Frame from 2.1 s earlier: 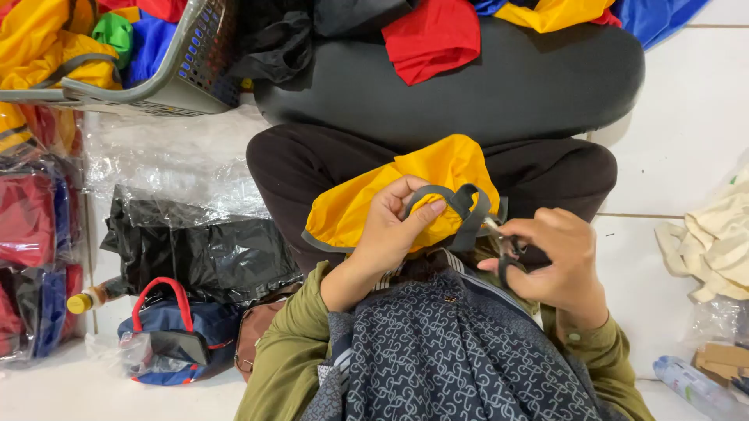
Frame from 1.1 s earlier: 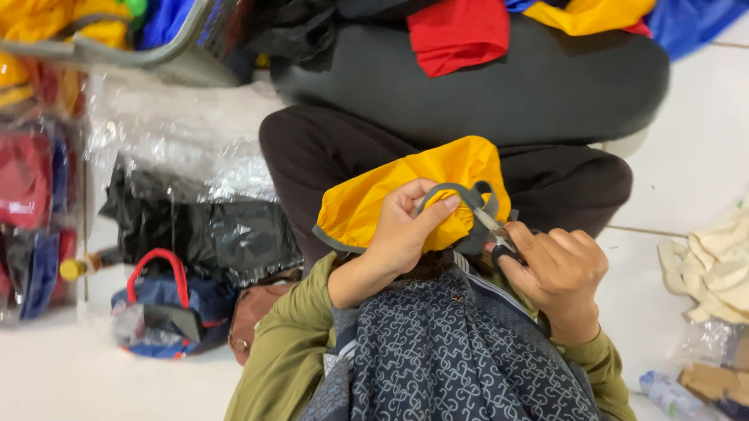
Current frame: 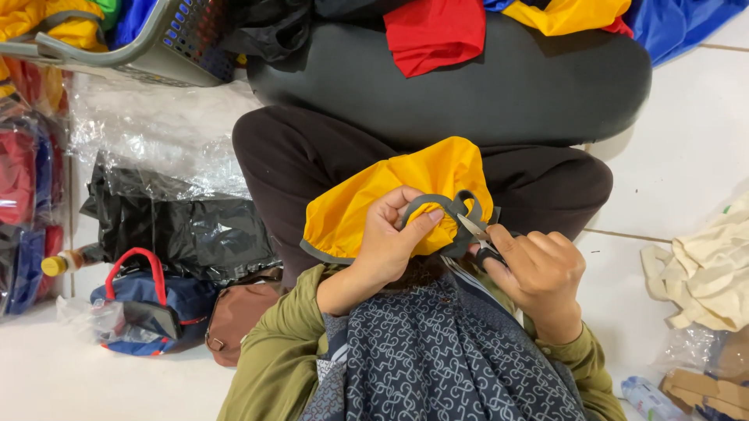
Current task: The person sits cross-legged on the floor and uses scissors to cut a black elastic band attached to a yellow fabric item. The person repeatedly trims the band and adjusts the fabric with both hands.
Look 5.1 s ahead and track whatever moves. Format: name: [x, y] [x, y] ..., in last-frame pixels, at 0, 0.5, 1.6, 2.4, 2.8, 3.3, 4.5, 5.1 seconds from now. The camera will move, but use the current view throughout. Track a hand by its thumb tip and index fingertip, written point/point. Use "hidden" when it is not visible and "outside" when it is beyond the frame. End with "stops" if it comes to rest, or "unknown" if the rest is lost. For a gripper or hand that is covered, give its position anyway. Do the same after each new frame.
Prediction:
yellow fabric cover with dark elastic band: [404, 187] [404, 186] [396, 187] [396, 191] [396, 184] [469, 172] [408, 161] [384, 143]
black-handled scissors: [483, 242] [482, 241] [469, 247] [500, 245] [489, 240] [602, 227] [473, 190] [521, 171]
left hand: [440, 210]/[432, 206] [446, 218]/[437, 211] [439, 224]/[435, 211] [431, 244]/[436, 225] [442, 253]/[449, 210] [368, 193]/[383, 175] [350, 216]/[342, 138] [296, 177]/[304, 129]
right hand: [486, 249]/[490, 228] [483, 252]/[491, 229] [473, 262]/[481, 238] [462, 249]/[465, 238] [455, 246]/[459, 236] [561, 233]/[553, 214] [454, 167]/[463, 175] [496, 165]/[524, 161]

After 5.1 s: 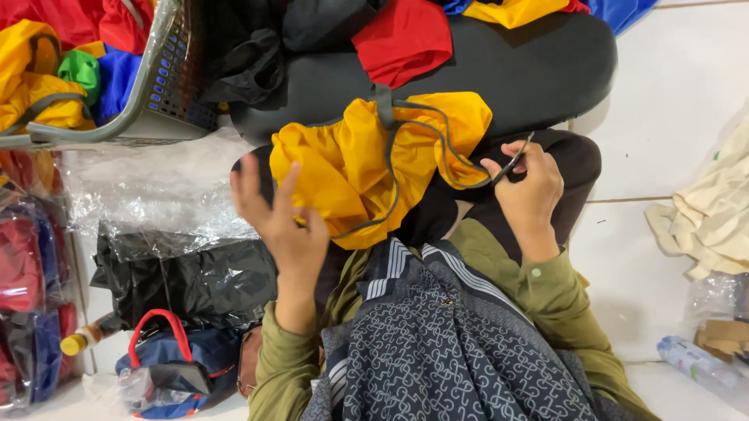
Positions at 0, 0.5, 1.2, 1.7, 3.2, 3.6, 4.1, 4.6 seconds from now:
yellow fabric cover with dark elastic band: [374, 161] [375, 152] [385, 163] [441, 185] [450, 164] [465, 174] [466, 206] [471, 196]
black-handled scissors: [511, 161] [455, 173] [516, 204] [600, 168] [546, 194] [627, 192] [638, 198] [608, 225]
left hand: [299, 212]/[298, 166] [404, 201]/[419, 183] [473, 189]/[485, 166] [386, 185]/[383, 188] [432, 201]/[437, 204] [348, 181]/[360, 193] [356, 191]/[368, 195] [449, 205]/[461, 194]
right hand: [486, 160]/[512, 152] [433, 182]/[451, 171] [484, 189]/[498, 183] [583, 170]/[591, 148] [496, 191]/[536, 164] [571, 194]/[600, 180] [582, 208]/[606, 199] [549, 233]/[573, 227]

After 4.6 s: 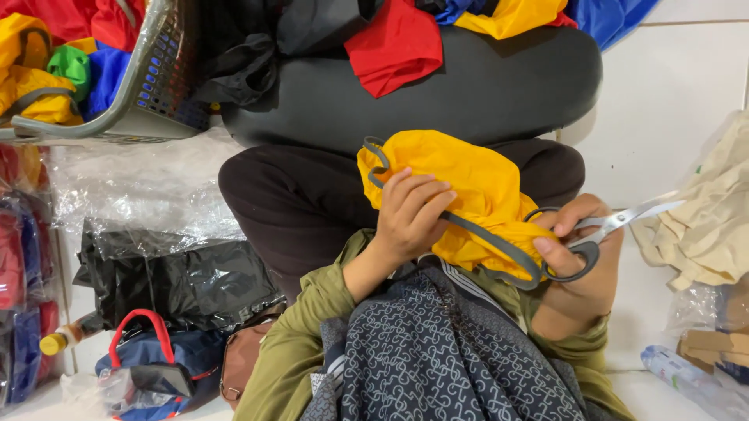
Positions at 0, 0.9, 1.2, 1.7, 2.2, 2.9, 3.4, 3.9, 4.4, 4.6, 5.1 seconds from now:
yellow fabric cover with dark elastic band: [462, 199] [413, 195] [399, 186] [404, 186] [398, 190] [405, 188] [404, 189] [408, 191] [408, 195] [409, 193] [416, 194]
black-handled scissors: [597, 230] [499, 275] [482, 264] [477, 258] [480, 259] [480, 258] [487, 262] [482, 262] [482, 268] [484, 267] [487, 273]
left hand: [440, 207]/[452, 197] [438, 233]/[442, 220] [442, 232]/[441, 217] [446, 236]/[447, 223] [445, 237]/[445, 225] [454, 239]/[453, 232] [452, 244]/[449, 237] [458, 247]/[453, 240] [458, 247]/[454, 242] [458, 246]/[452, 239] [448, 234]/[448, 223]
right hand: [539, 238]/[563, 232] [469, 273]/[509, 244] [465, 253]/[496, 241] [500, 263]/[491, 242] [473, 252]/[490, 243] [493, 266]/[487, 242] [460, 265]/[491, 242] [492, 268]/[494, 245] [492, 270]/[489, 253] [488, 269]/[487, 248] [458, 270]/[500, 253]

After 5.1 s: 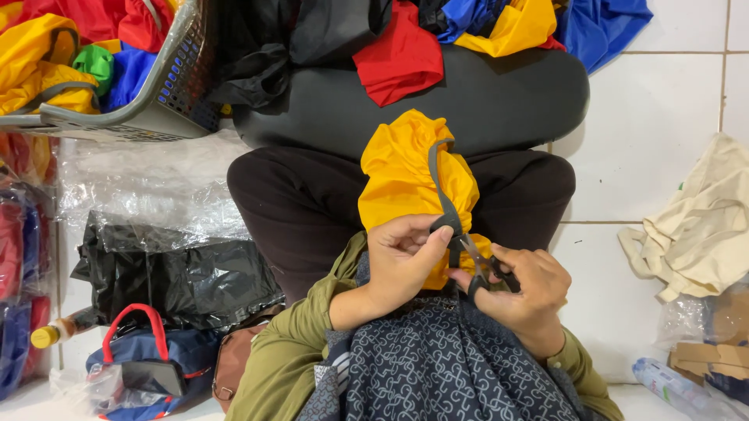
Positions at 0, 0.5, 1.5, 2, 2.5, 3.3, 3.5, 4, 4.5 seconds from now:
yellow fabric cover with dark elastic band: [418, 191] [417, 192] [411, 193] [404, 198] [404, 195] [396, 194] [384, 190] [473, 146] [449, 133]
black-handled scissors: [482, 265] [475, 260] [479, 259] [478, 261] [483, 259] [497, 245] [504, 240] [514, 226] [551, 164]
left hand: [446, 229]/[447, 219] [444, 225]/[447, 217] [453, 236]/[454, 224] [457, 235]/[457, 226] [460, 236]/[459, 225] [425, 211]/[428, 202] [402, 179]/[409, 176] [461, 181]/[491, 178] [402, 104]/[412, 108]
right hand: [455, 263]/[494, 246] [455, 256]/[488, 243] [459, 258]/[492, 242] [488, 264]/[487, 247] [464, 257]/[491, 243] [470, 247]/[500, 235] [489, 258]/[519, 237] [494, 240]/[523, 233] [522, 159]/[538, 154]

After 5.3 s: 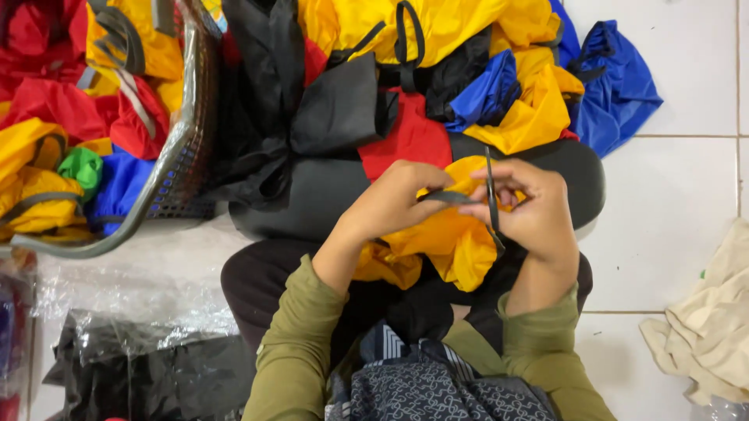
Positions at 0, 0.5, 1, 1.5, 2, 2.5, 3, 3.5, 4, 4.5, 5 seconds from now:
yellow fabric cover with dark elastic band: [439, 232] [427, 211] [433, 207] [442, 205] [437, 200] [429, 193] [432, 190] [429, 165] [441, 210] [411, 267] [409, 281]
black-handled scissors: [493, 201] [518, 197] [502, 190] [568, 186] [573, 189] [511, 208] [512, 218] [560, 227] [560, 258] [506, 325] [521, 331]
left hand: [451, 204]/[453, 193] [423, 191]/[409, 211] [424, 194]/[440, 198] [403, 179]/[409, 196] [372, 179]/[362, 194] [458, 219]/[446, 209] [401, 175]/[399, 177] [329, 170]/[352, 147] [447, 256]/[452, 239] [361, 276]/[367, 265] [357, 287]/[357, 267]
right hand: [462, 211]/[471, 176] [488, 219]/[494, 181] [473, 204]/[487, 164] [542, 206]/[543, 181] [541, 214]/[546, 186] [471, 228]/[483, 192] [486, 242]/[478, 206] [524, 243]/[544, 198] [485, 268]/[512, 226] [463, 325]/[480, 294] [472, 342]/[484, 314]

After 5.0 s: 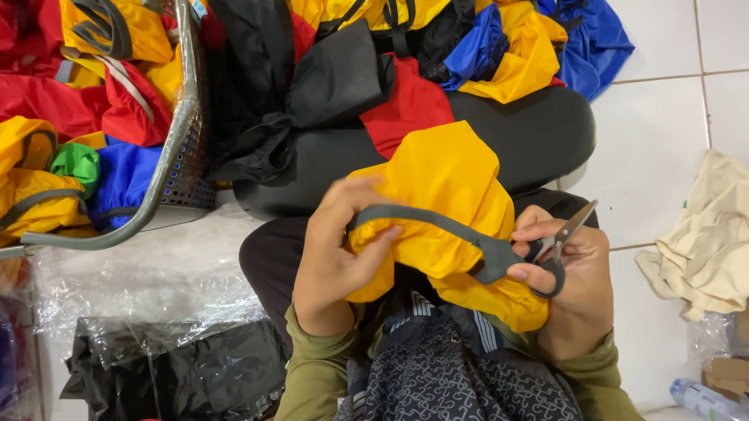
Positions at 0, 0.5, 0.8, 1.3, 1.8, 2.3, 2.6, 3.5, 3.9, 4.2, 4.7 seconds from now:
yellow fabric cover with dark elastic band: [442, 216] [431, 209] [439, 215] [440, 218] [453, 235] [445, 196] [402, 180] [436, 193] [426, 196] [419, 192] [418, 195]
black-handled scissors: [555, 248] [524, 255] [535, 256] [541, 257] [571, 231] [580, 257] [519, 249] [512, 247] [513, 247] [501, 249] [501, 251]
left hand: [394, 228]/[392, 207] [501, 261]/[493, 229] [474, 250]/[480, 239] [477, 254]/[490, 236] [480, 255]/[486, 243] [420, 199]/[415, 190] [436, 214]/[429, 196] [441, 234]/[429, 217] [458, 231]/[443, 214] [455, 231]/[440, 213] [470, 237]/[454, 215]
right hand: [509, 268]/[517, 240] [485, 271]/[498, 240] [499, 264]/[511, 235] [503, 265]/[518, 231] [519, 239]/[558, 200] [525, 255]/[562, 228] [489, 237]/[505, 212] [476, 264]/[510, 226] [491, 243]/[520, 232] [487, 246]/[514, 234] [517, 243]/[511, 233]

